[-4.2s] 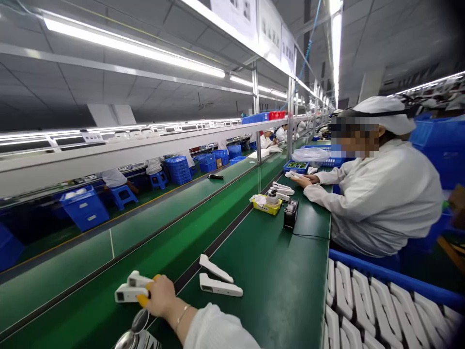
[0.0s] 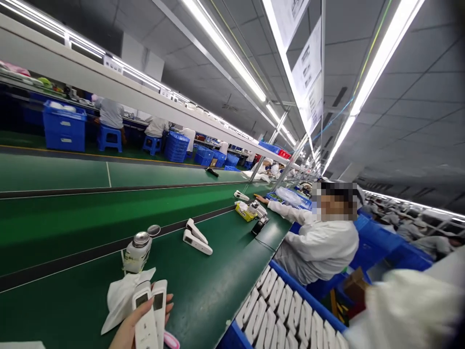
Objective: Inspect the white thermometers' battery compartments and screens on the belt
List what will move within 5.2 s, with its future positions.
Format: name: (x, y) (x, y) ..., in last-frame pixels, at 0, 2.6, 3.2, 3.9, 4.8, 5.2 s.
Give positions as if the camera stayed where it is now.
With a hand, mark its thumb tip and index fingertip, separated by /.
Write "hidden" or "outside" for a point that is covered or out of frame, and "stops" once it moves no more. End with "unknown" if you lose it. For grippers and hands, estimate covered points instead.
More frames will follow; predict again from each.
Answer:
white infrared thermometer: (145, 318) (170, 285) (183, 278) stops
white infrared thermometer: (159, 310) (209, 282) (194, 276) (195, 276) (197, 273) (197, 272)
left hand: (161, 298)/(163, 292) (182, 276)/(172, 263) (193, 262)/(188, 250) (194, 266)/(188, 251) (187, 259)/(187, 255) (188, 258)/(188, 255)

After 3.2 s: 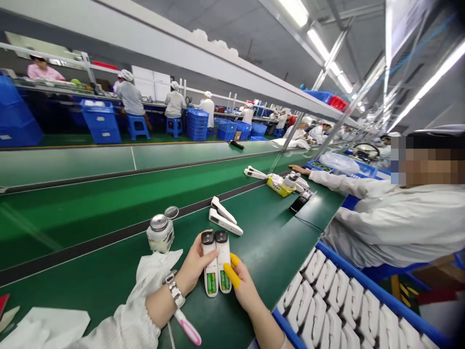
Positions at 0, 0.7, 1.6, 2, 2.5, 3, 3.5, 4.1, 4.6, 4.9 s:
white infrared thermometer: (223, 262) (224, 263) (226, 257) (226, 257) (237, 259) (236, 259) (237, 259) (233, 258) stops
left hand: (219, 248)/(213, 233) (221, 252)/(214, 234) (213, 243)/(214, 238) (214, 242)/(214, 237) (207, 236)/(214, 233) (209, 237)/(212, 238) (216, 244)/(210, 232) (205, 232)/(212, 229) stops
right hand: (226, 262)/(220, 252) (224, 265)/(218, 253) (235, 253)/(227, 247) (235, 252)/(225, 246) (233, 259)/(232, 252) (232, 260)/(230, 253) (237, 258)/(232, 250) (239, 255)/(233, 246) (238, 255)/(232, 246) (243, 250)/(229, 246)

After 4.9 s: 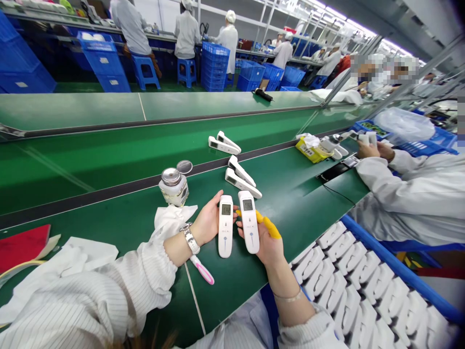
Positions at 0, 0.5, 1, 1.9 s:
white infrared thermometer: (225, 227) (227, 226) (229, 225) (244, 201)
white infrared thermometer: (249, 222) (249, 221) (256, 223) (267, 219)
left hand: (222, 193)/(233, 196) (219, 192)/(227, 190) (230, 203)/(228, 191) (235, 196)/(224, 187)
right hand: (263, 215)/(247, 209) (268, 214)/(248, 207) (264, 216)/(251, 215) (276, 216)/(267, 204)

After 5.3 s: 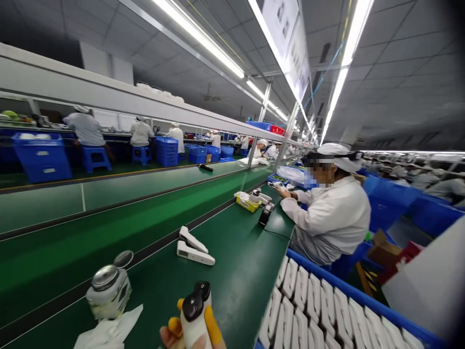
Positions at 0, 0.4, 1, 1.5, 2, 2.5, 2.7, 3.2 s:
white infrared thermometer: (195, 328) (157, 318) (150, 331) stops
white infrared thermometer: (206, 310) (174, 296) (178, 313) (169, 317) (173, 319) stops
right hand: (202, 304)/(181, 304) (176, 278)/(168, 283) (180, 277)/(174, 281) (167, 296)/(175, 273) (179, 284)/(179, 270) (180, 283)/(177, 275) (181, 282)/(176, 275) (170, 291)/(174, 273)

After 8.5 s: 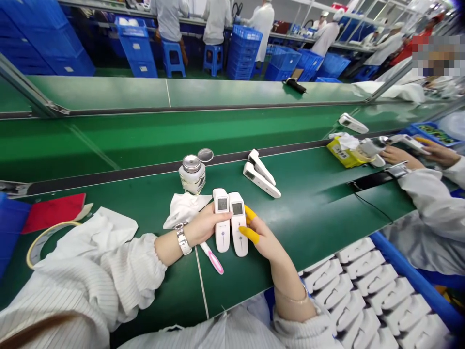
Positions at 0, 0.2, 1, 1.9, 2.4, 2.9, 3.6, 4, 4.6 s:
left hand: (235, 213)/(236, 204) (236, 213)/(236, 204) (235, 213)/(236, 204) (226, 199)/(236, 200) (225, 196)/(230, 198) (233, 208)/(234, 200) (231, 208)/(232, 197) (233, 213)/(229, 200) (230, 207)/(230, 196)
right hand: (239, 226)/(234, 204) (239, 227)/(233, 204) (239, 227)/(234, 205) (243, 222)/(240, 201) (236, 227)/(239, 201) (236, 226)/(234, 214) (237, 223)/(239, 201) (235, 226)/(231, 209) (239, 221)/(236, 205)

